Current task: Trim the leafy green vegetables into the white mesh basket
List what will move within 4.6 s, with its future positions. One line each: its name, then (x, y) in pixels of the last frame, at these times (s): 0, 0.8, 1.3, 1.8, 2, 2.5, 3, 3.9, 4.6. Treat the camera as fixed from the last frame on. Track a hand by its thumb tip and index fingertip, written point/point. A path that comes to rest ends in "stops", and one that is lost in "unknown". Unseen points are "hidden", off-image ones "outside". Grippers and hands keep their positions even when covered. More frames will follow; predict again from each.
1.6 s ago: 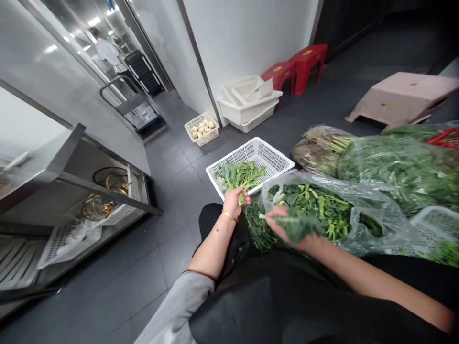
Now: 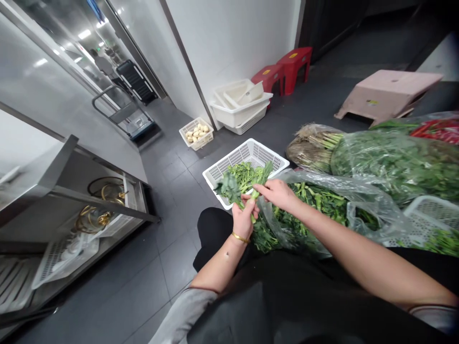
small bunch of leafy green stalks: (242, 190) (246, 193) (242, 192) (233, 180) (259, 191) (249, 182) (250, 189) (251, 194) (255, 198)
left hand: (254, 198)/(248, 199) (252, 197)/(244, 200) (249, 197)/(243, 203) (245, 186)/(243, 186) (262, 199)/(269, 208) (249, 187)/(255, 196) (247, 190)/(259, 196) (252, 194)/(253, 198) (257, 192)/(255, 199)
right hand: (255, 184)/(265, 199) (253, 206)/(258, 213) (251, 217)/(252, 216) (268, 208)/(266, 205) (260, 192)/(269, 200) (261, 223)/(263, 226) (262, 210)/(263, 216) (259, 221)/(258, 221) (260, 214)/(266, 220)

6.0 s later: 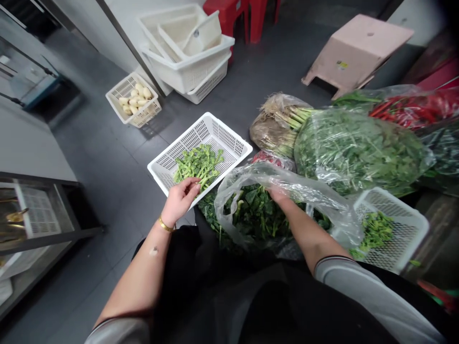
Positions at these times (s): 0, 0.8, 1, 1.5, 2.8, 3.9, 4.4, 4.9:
clear plastic bag of leafy greens: (276, 208) (281, 217) stops
thick leafy green stalk: hidden (292, 238) (225, 241) (166, 254) (171, 269) (185, 287) (193, 259) hidden
left hand: (202, 188)/(201, 182) (265, 272)/(274, 275) (244, 271)/(247, 264) (177, 279)/(184, 262) (171, 250)/(181, 252) (181, 253)/(187, 257) (197, 248)/(200, 232) unknown
right hand: (266, 183)/(267, 183) (301, 248)/(300, 242) (253, 319)/(252, 304) (187, 308)/(198, 294) (183, 316)/(192, 300) (187, 293)/(197, 280) (200, 259)/(208, 251) (237, 217)/(240, 219)

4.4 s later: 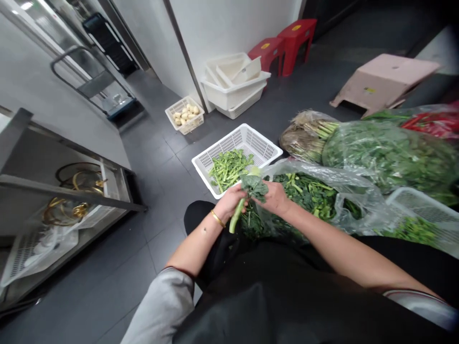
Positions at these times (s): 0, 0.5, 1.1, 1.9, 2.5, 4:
large bunch of leafy green stalks: hidden hidden hidden hidden (256, 182) (225, 187)
right hand: (248, 201)/(252, 201) (270, 198)/(272, 200) (265, 198)/(267, 195) (319, 195)/(321, 191) (278, 209)/(273, 202) (249, 198)/(243, 196)

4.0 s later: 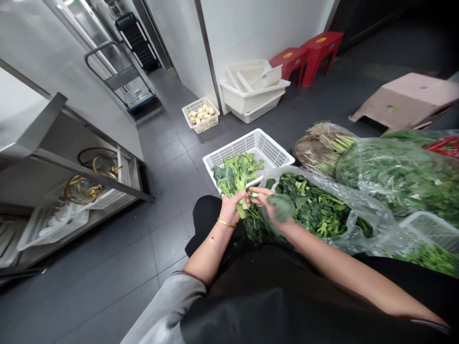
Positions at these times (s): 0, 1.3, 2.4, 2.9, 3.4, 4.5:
large bunch of leafy green stalks: (237, 184) (227, 182) (245, 186) (246, 189) (242, 193) (248, 192)
left hand: (247, 193)/(247, 196) (235, 196)/(231, 192) (252, 206)/(252, 199) (257, 204)/(256, 201) (258, 208)/(250, 200) (259, 202)/(258, 199)

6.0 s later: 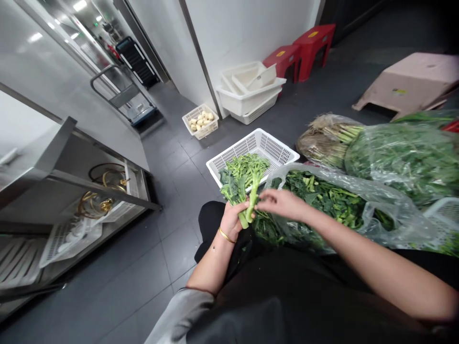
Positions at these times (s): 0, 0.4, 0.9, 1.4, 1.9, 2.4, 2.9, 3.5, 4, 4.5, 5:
large bunch of leafy green stalks: (243, 193) (253, 188) (270, 187) (269, 183) (255, 176) (259, 187) (262, 186) (247, 190) (247, 191) (245, 191) (256, 204)
left hand: (251, 203)/(249, 198) (265, 200)/(262, 197) (278, 199)/(276, 198) (264, 191)/(268, 201) (258, 187)/(258, 185) (271, 191)/(266, 196) (271, 196)/(267, 199) (258, 193)/(257, 198) (255, 194)/(258, 200) (252, 193)/(256, 197) (254, 196)/(257, 198)
right hand: (260, 206)/(263, 202) (269, 196)/(272, 199) (279, 198)/(280, 200) unknown

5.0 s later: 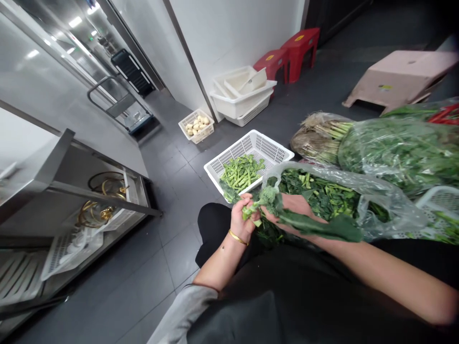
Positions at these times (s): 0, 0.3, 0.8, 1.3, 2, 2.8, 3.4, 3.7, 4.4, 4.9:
large bunch of leafy green stalks: (252, 204) (251, 195) (248, 196) (217, 158) (259, 179) (262, 184) (268, 187) (244, 194) (246, 190) (259, 193)
left hand: (250, 196)/(253, 198) (261, 201)/(260, 200) (258, 201)/(253, 200) (229, 165)/(226, 165) (258, 184)/(263, 192) (259, 192)/(266, 201) (261, 192)/(264, 200) (240, 187)/(245, 193) (242, 195)/(248, 205) (255, 195)/(261, 210)
right hand: (262, 201)/(269, 207) (261, 189)/(269, 204) (257, 188)/(267, 202) (272, 233)/(276, 230) (267, 196)/(274, 203) (265, 193)/(270, 196) (260, 186)/(267, 193) (256, 211)/(264, 217) (260, 219)/(257, 208) (257, 193)/(271, 206)

